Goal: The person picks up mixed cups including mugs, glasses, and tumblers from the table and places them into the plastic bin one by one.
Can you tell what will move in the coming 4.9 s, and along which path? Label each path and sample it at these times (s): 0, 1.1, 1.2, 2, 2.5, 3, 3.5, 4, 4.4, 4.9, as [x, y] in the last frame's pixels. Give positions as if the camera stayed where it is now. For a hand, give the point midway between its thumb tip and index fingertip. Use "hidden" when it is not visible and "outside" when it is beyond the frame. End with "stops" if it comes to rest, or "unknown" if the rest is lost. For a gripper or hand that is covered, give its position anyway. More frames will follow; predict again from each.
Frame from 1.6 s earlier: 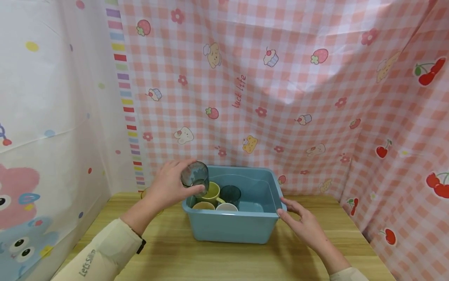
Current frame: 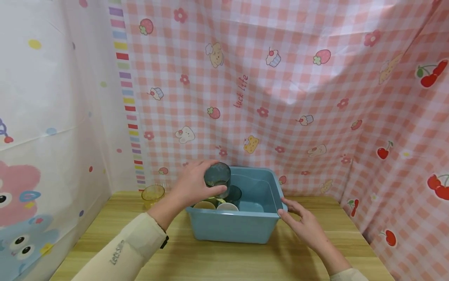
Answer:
smoky gray glass tumbler: [218, 178] [238, 183] [241, 183] [252, 189] [256, 192] [258, 194] [260, 196] [260, 198] [260, 200] [259, 204]
left hand: [222, 173] [241, 178] [244, 179] [254, 183] [258, 186] unknown

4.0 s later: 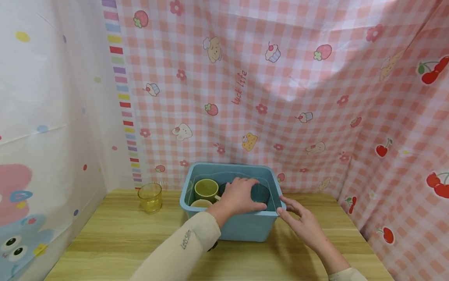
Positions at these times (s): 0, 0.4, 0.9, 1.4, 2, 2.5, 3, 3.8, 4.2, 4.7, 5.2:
smoky gray glass tumbler: [259, 196] [258, 198] [258, 202] [257, 205] [256, 207] [254, 207] stops
left hand: [260, 191] [259, 194] [257, 197] [255, 200] [254, 202] [251, 203] [250, 202] [250, 202] [253, 201] [254, 197] [256, 195]

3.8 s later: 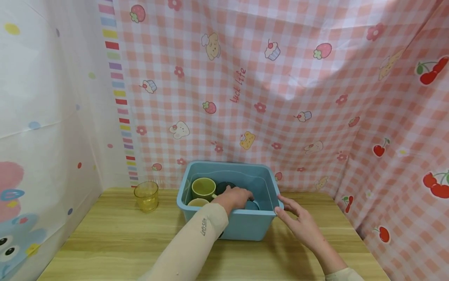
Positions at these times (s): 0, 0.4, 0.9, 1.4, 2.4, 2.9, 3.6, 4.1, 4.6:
left hand: [247, 201] [251, 200] [252, 197] [254, 195] [246, 194] [232, 188] [204, 178] [180, 174] [164, 174]

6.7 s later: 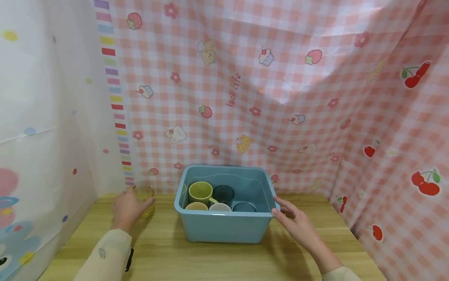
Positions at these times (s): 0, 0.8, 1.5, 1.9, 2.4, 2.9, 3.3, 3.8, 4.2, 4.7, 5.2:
yellow glass mug: [145, 201] [145, 199] [149, 187] [155, 182] [162, 173] [167, 170] [177, 167] [198, 164] [208, 164] [227, 166] [241, 170]
left hand: [147, 190] [146, 191] [150, 181] [155, 174] [162, 166] [169, 163] [177, 161] [197, 159] [208, 159] [224, 161] [238, 165]

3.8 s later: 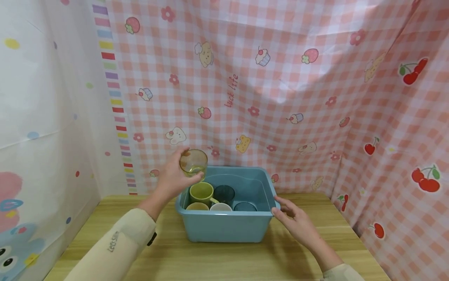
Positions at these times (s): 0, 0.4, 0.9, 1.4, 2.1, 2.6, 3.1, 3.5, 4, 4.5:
yellow glass mug: [194, 164] [204, 163] [223, 165] [237, 169] [244, 175] [244, 179] [246, 183] [248, 186] [247, 190] [247, 194]
left hand: [197, 160] [207, 160] [224, 161] [238, 165] [245, 170] [245, 174] [247, 177] [248, 181] [246, 187] [245, 190]

